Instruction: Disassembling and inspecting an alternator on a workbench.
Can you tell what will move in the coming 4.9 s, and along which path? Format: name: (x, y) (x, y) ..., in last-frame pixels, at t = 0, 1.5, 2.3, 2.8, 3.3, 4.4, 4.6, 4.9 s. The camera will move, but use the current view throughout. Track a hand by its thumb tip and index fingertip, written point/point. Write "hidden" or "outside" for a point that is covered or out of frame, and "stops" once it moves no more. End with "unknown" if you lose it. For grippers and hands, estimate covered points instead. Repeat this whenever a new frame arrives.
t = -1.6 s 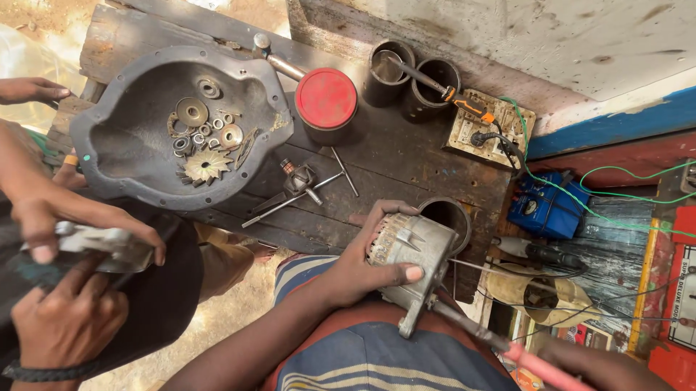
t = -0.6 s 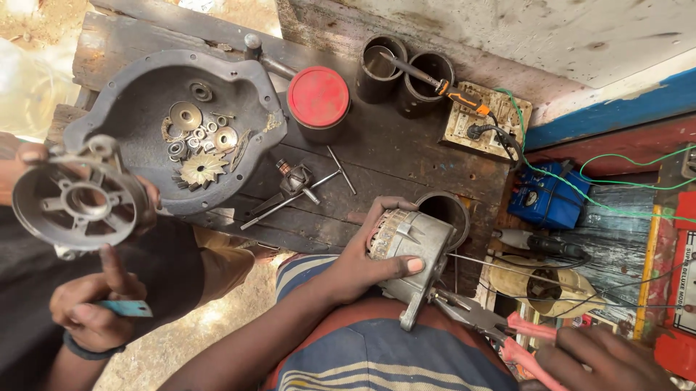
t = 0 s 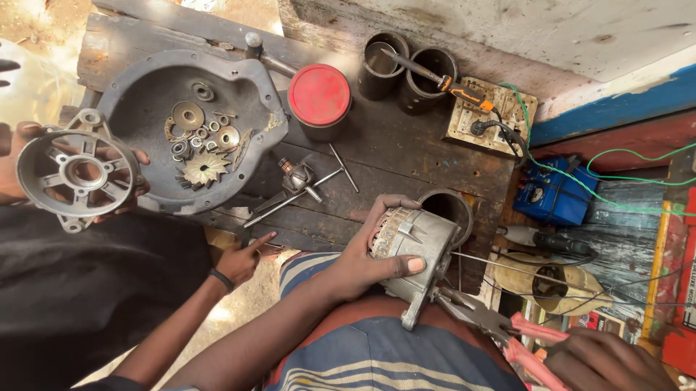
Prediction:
alternator housing with stator: (413, 251) (420, 254) (417, 258) (424, 254) (435, 245) (341, 253) (332, 249) (345, 260)
pink-handled pliers: (509, 333) (505, 336) (506, 327) (511, 337) (517, 343) (460, 281) (414, 236) (397, 225)
left hand: (416, 266)/(415, 206) (420, 265)/(418, 207) (429, 276)/(417, 211) (435, 272)/(430, 210) (442, 271)/(441, 202) (311, 256)/(326, 213) (277, 241)/(312, 209) (288, 233)/(334, 203)
right hand: (549, 380)/(553, 363) outside/(538, 355) (540, 373)/(541, 342) (560, 381)/(524, 319) (539, 376)/(524, 364) (477, 307)/(463, 289) (416, 252)/(416, 242) (388, 247)/(401, 221)

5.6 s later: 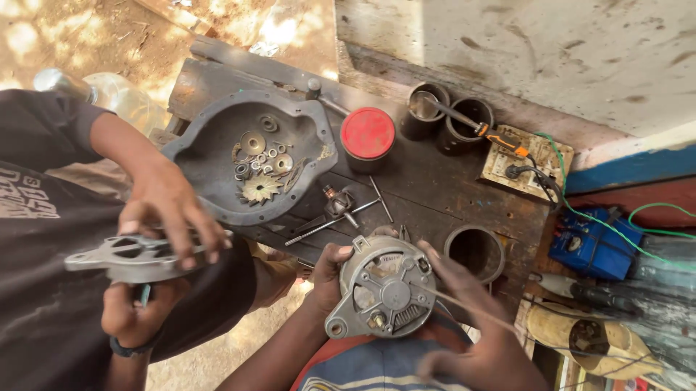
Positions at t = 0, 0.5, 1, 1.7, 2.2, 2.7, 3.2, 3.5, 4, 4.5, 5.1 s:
alternator housing with stator: (386, 286) (434, 256) (487, 295) (496, 247) (570, 284) (497, 259) (468, 256) (472, 257) (474, 258) (456, 258) (456, 258)
left hand: (345, 245)/(394, 233) (388, 229)/(424, 229) (469, 325)/(456, 241) (442, 188)/(460, 190) (498, 240)/(506, 230) (470, 246)/(467, 227) (448, 250)/(442, 235) (454, 255)/(444, 234) (454, 258)/(447, 235) (436, 260)/(425, 240) (356, 273)/(350, 256)
right hand: (419, 353)/(432, 252) (462, 279)/(459, 229) (525, 288)/(488, 263) (483, 280)/(514, 217) (619, 293)/(581, 250) (531, 266)/(506, 256) (492, 264)/(474, 267) (494, 269)/(480, 271) (496, 273)/(491, 267) (519, 269)/(512, 288) (506, 246)/(498, 246)

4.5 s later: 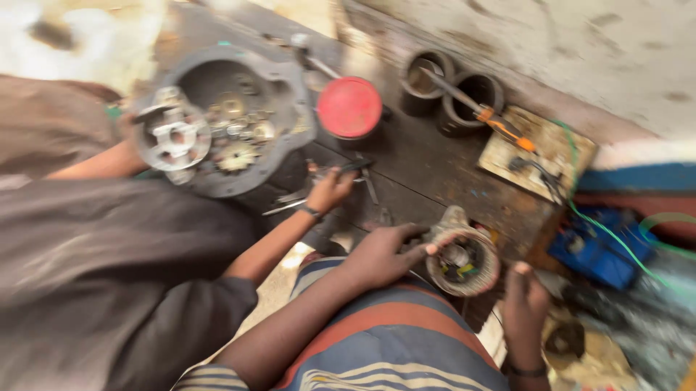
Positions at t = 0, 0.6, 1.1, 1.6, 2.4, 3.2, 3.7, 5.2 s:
alternator rotor: (316, 172) (316, 172) (316, 172) (329, 186) (340, 217) (390, 291) (413, 289) (397, 249)
left hand: (435, 253)/(426, 230) (348, 257)/(344, 238) (335, 248)/(327, 234) (344, 192)/(311, 190) (353, 229)/(333, 204) (399, 343)/(381, 257) (416, 350)/(397, 250) (386, 285)/(364, 236)
right hand: (519, 269)/(509, 288) (510, 246)/(501, 245) (502, 245)/(507, 236) (510, 268)/(522, 255) (583, 328)/(578, 324) (408, 352)/(408, 235) (411, 333)/(438, 241) (392, 277)/(406, 224)

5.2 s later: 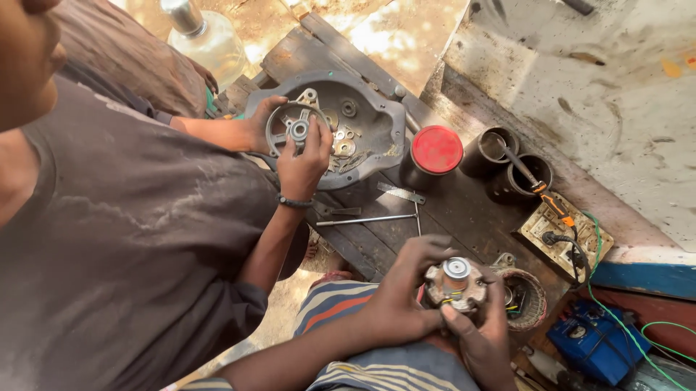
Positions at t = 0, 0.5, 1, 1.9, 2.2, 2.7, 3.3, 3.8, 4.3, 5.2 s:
alternator housing with stator: (520, 299) (520, 299) (520, 299) (520, 299) (520, 299) (489, 266) (491, 196) stops
alternator rotor: (456, 285) (415, 260) (394, 242) (389, 216) stops
spoked alternator end cover: (298, 129) (298, 129) (298, 129) (298, 129) (322, 138) (338, 157) (375, 201) (367, 282) (368, 332) (491, 355)
dark metal cylinder sleeve: (458, 291) (458, 291) (458, 291) (458, 291) (458, 291) (454, 274) (453, 213) stops
red-handled screwdriver: hidden hidden hidden hidden hidden hidden hidden (482, 327) (456, 272) (452, 248)
maroon rag: hidden hidden hidden hidden hidden hidden hidden (461, 337) (447, 266) (450, 242)
left hand: (453, 314)/(446, 262) (379, 294)/(361, 277) (310, 211)/(308, 197) (288, 152)/(244, 129) (299, 149)/(255, 123) (322, 164)/(290, 149) (355, 204)/(337, 186) (343, 278)/(342, 269) (352, 324)/(347, 315) (455, 331)/(453, 317)
right hand: (450, 309)/(469, 264) (402, 267)/(424, 253) (382, 258)/(391, 225) (421, 278)/(398, 274) (432, 335)/(427, 335) (439, 278)/(454, 274) (477, 275)/(495, 273) (478, 310)/(501, 314) (471, 256)/(483, 258) (486, 364)/(498, 366)

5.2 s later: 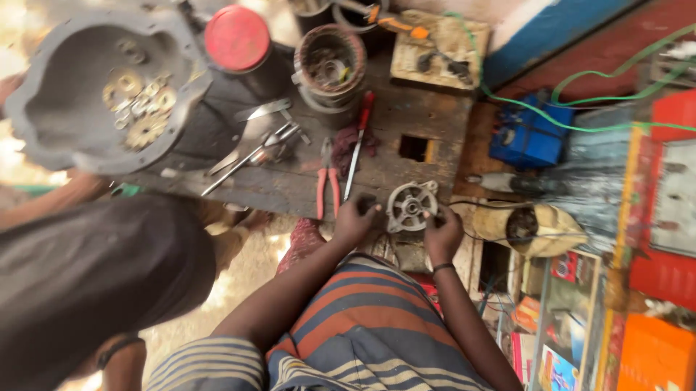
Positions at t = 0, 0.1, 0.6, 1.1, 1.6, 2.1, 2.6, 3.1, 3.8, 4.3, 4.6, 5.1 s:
spoked alternator end cover: (412, 206) (407, 203) (203, 215) stops
tool drawer: hidden hidden (168, 248) (119, 227) (123, 230) (98, 261) (95, 275) (104, 284) (51, 295) stops
left hand: (380, 208)/(374, 197) (351, 210)/(346, 208) (209, 228)/(228, 225) (208, 220)/(226, 217) (208, 233)/(229, 226) (223, 272)/(231, 271) (225, 293)/(239, 289) (229, 297)/(245, 294) (226, 315)/(237, 308) (227, 308)/(241, 306) (222, 276)/(226, 274) (225, 276)/(228, 274)
right hand: (426, 212)/(435, 205) (433, 208)/(440, 201) (455, 265)/(461, 265) (421, 338)/(423, 336) (406, 283)/(402, 277) (377, 252)/(377, 253) (337, 229)/(344, 225) (254, 237)/(242, 218) (217, 230)/(192, 208) (240, 236)/(218, 222) (260, 236)/(240, 223) (267, 244)/(266, 240)

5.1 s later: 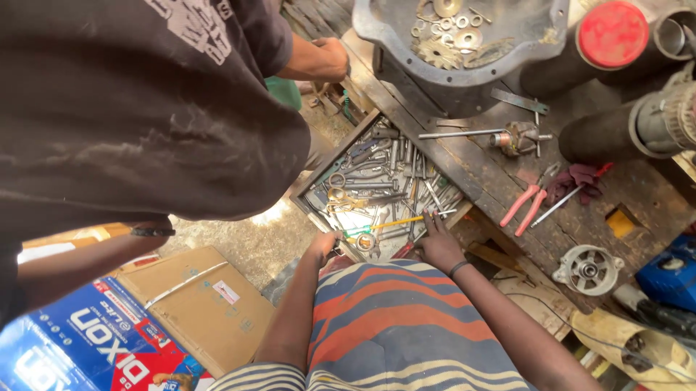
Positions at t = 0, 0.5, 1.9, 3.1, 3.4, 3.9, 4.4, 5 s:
tool drawer: (381, 190) (381, 190) (391, 203) (421, 199) (418, 204) (446, 204) (483, 214) hidden
metal socket: hidden hidden (599, 378) (606, 330) (615, 334) (620, 339) (605, 330) hidden
left hand: (343, 235)/(343, 233) (330, 252)/(332, 255) (320, 244)/(330, 226) (371, 210)/(354, 224) (372, 213)/(340, 211) (400, 213)/(386, 205) (615, 348)/(635, 306) (510, 269)/(510, 260)
right hand: (417, 254)/(416, 249) (393, 186)/(391, 175) (588, 358)/(592, 376) (605, 330)/(626, 328) (606, 334)/(626, 331) (611, 329)/(620, 327) (596, 326)/(614, 318) outside

